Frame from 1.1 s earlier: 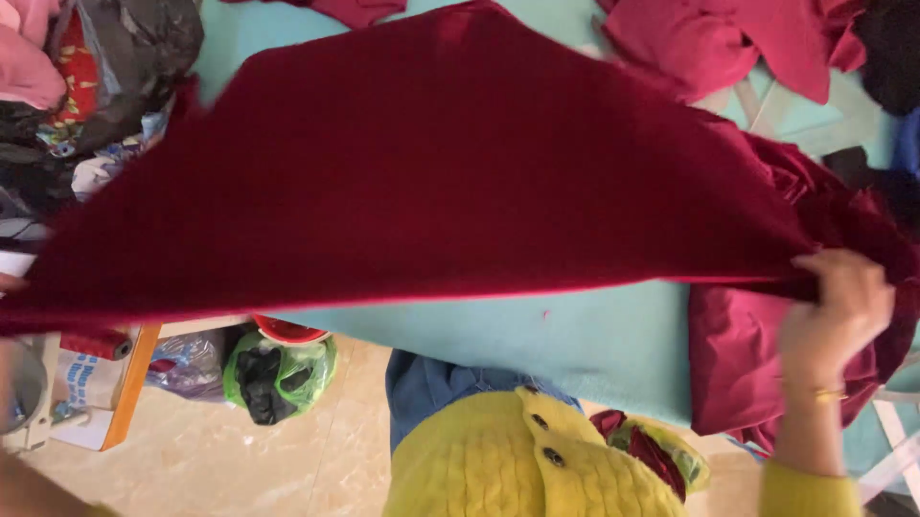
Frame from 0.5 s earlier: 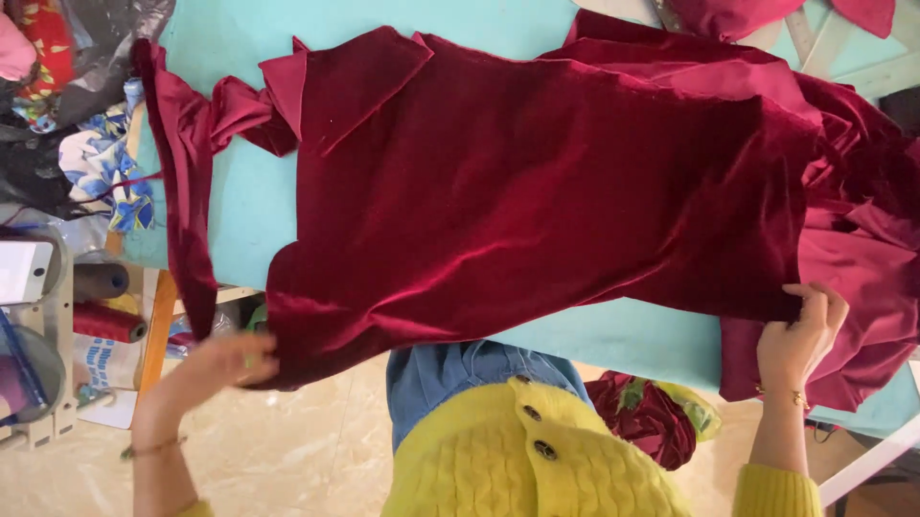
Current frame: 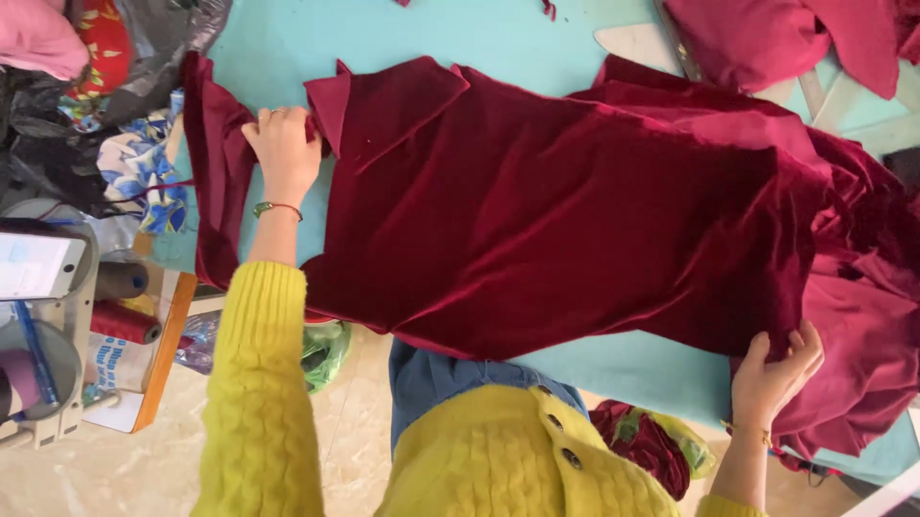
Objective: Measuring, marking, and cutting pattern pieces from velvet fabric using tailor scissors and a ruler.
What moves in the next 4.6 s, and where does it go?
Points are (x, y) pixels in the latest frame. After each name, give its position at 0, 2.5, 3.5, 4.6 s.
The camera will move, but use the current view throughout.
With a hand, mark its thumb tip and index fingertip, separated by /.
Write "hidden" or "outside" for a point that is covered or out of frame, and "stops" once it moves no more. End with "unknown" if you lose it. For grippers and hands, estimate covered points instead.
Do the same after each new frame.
large dark burgundy velvet fabric: (553, 215) (439, 223) (507, 197) (480, 225)
left hand: (307, 134)/(304, 137) (271, 68)/(257, 38) (346, 108)/(318, 67) (246, 294)/(258, 281)

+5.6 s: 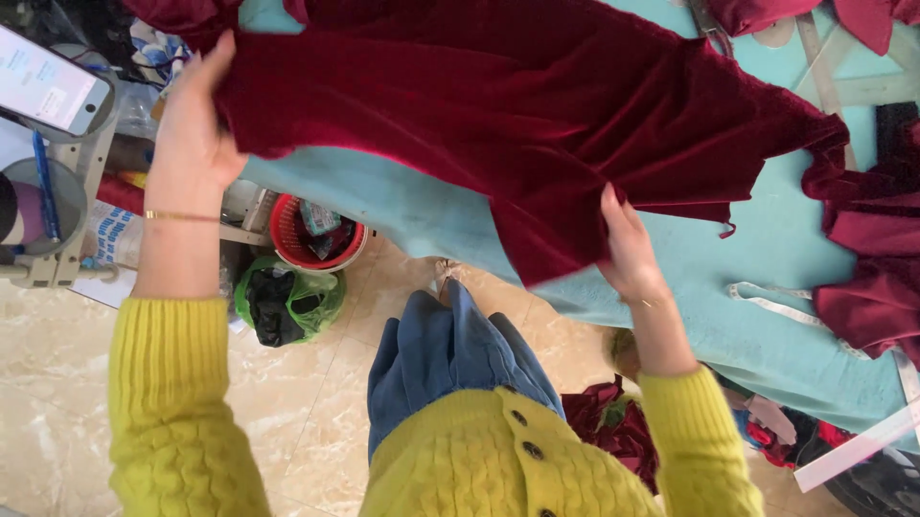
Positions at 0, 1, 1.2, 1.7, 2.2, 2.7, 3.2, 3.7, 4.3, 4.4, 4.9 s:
large dark burgundy velvet fabric: (474, 101) (482, 115) (482, 100) (473, 78) (473, 134) (471, 123) (482, 111) (532, 96) (532, 61) (538, 62) (522, 98)
metal tailor scissors: (706, 22) (706, 22) (706, 22) (706, 22) (703, 11) outside stops
left hand: (238, 44)/(234, 39) (295, 28)/outside outside outside outside outside outside outside outside outside (327, 145)/(317, 146)
right hand: (594, 221)/(597, 190) (666, 206)/(680, 193) (677, 179)/(713, 170) (692, 161)/(723, 157) (698, 34)/(717, 28) (766, 28)/(780, 18) (824, 155)/(837, 146) (876, 108)/(884, 97) (810, 93)/(848, 60) (771, 123)/(806, 99) (581, 266)/(591, 274)

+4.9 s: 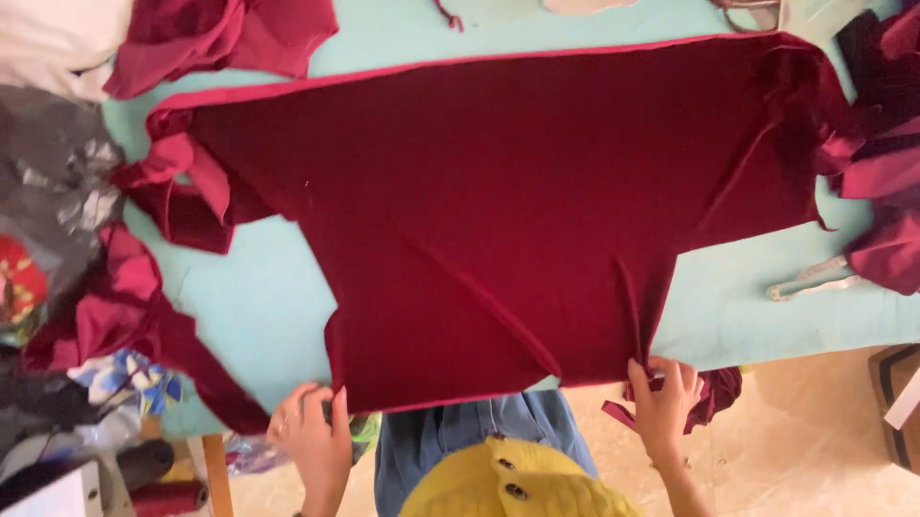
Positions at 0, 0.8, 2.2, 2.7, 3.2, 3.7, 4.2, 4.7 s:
crimson sleeve pattern piece with chalk lines: outside outside outside outside outside outside (762, 307) (537, 223)
left hand: (338, 394)/(329, 398) (305, 407)/(294, 399) (343, 148)/(310, 108) (289, 127)/(259, 84) (261, 86)/(237, 64) (359, 106)/(335, 60) (536, 301)/(540, 254) (333, 267)/(335, 262)
right hand: (633, 367)/(646, 369) (686, 366)/(697, 356) (672, 91)/(694, 63) (697, 28)/outside outside outside (739, 173)/(720, 192) (634, 167)/(636, 164)

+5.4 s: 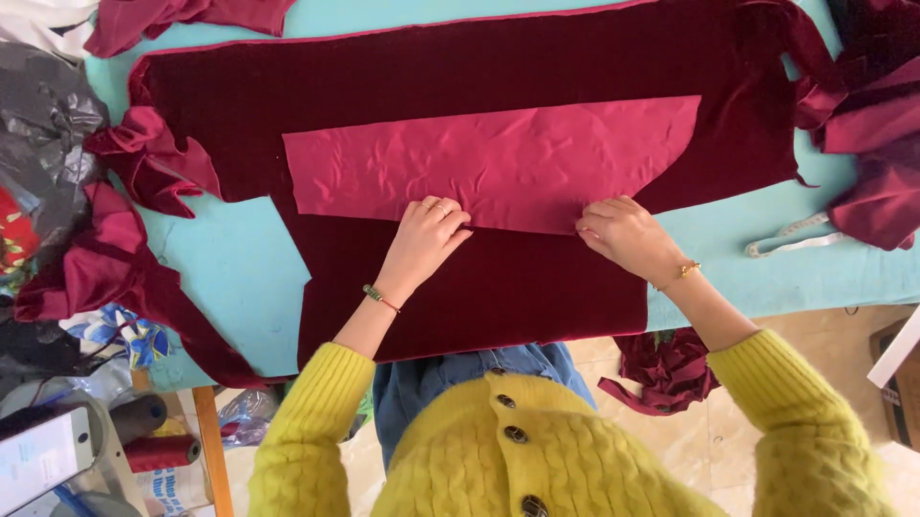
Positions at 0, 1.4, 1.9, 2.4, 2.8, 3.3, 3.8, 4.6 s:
crimson sleeve pattern piece with chalk lines: (503, 162) (539, 38) (533, 35) (516, 27) (469, 164) (454, 167) (473, 168) (495, 148)
left hand: (468, 235)/(466, 222) outside/(188, 0) unknown

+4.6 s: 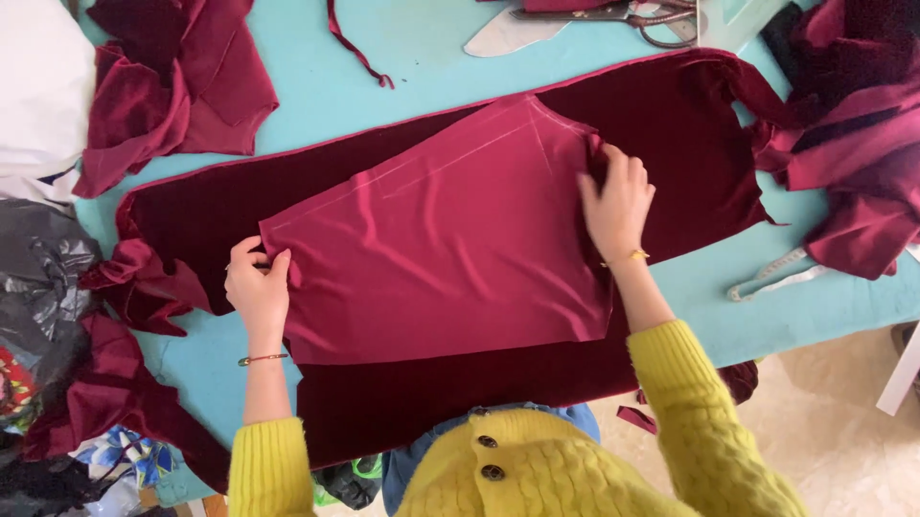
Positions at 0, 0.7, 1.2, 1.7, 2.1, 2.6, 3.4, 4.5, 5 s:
left hand: (284, 253)/(257, 242) (272, 249)/(259, 245) (264, 250)/(262, 247) (252, 242)/(250, 231) (255, 238)/(223, 217) (237, 313)/(238, 317) (265, 225)/(254, 230) (456, 303)/(439, 257) (508, 347)/(512, 340)
right hand: (581, 181)/(605, 150) (537, 125)/(533, 106) (523, 106)/(538, 98) (537, 94)/(546, 90) (527, 100)/(536, 94) (544, 100)/(547, 93) (533, 101)/(542, 96) (685, 150)/(674, 149) (640, 217)/(652, 214)

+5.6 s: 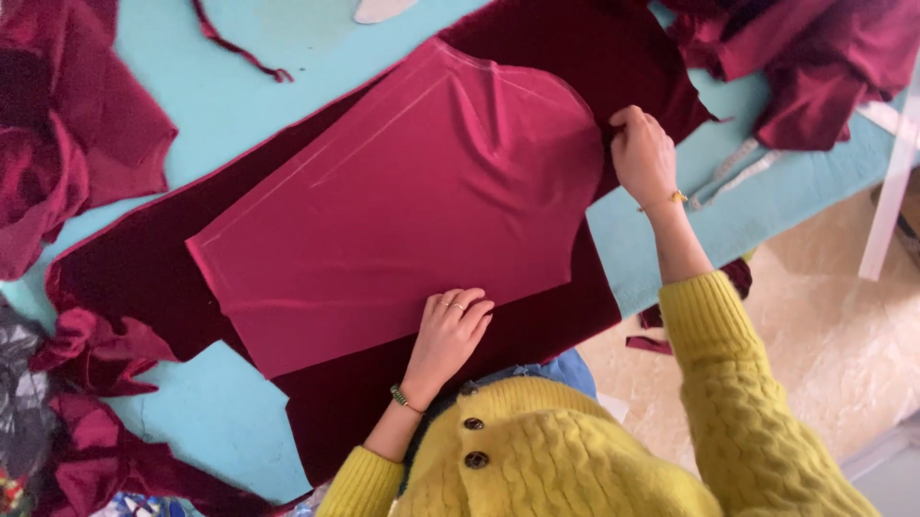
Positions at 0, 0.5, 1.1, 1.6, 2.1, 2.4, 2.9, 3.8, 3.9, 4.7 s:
crimson sleeve pattern piece with chalk lines: (402, 215) (395, 222) (411, 211) (379, 221) (383, 218) (393, 214) (399, 214) (391, 206) (391, 206) (399, 208)
left hand: (490, 314)/(492, 303) (182, 246)/(149, 255) (132, 284)/(137, 276) (183, 251)/(175, 262) (191, 261)/(177, 263) (198, 248)/(173, 241) (378, 136)/(357, 94) (402, 77)/(374, 26) (405, 80)/(372, 26) (418, 76)/(414, 58)
right hand: (619, 138)/(615, 122) (472, 67)/(472, 51) (455, 64)/(457, 56) (444, 59)/(449, 55) (440, 62)/(442, 51) (430, 49)/(425, 31) (412, 93)/(402, 61) (435, 73)/(437, 51) (438, 60)/(440, 59) (513, 54)/(523, 45)

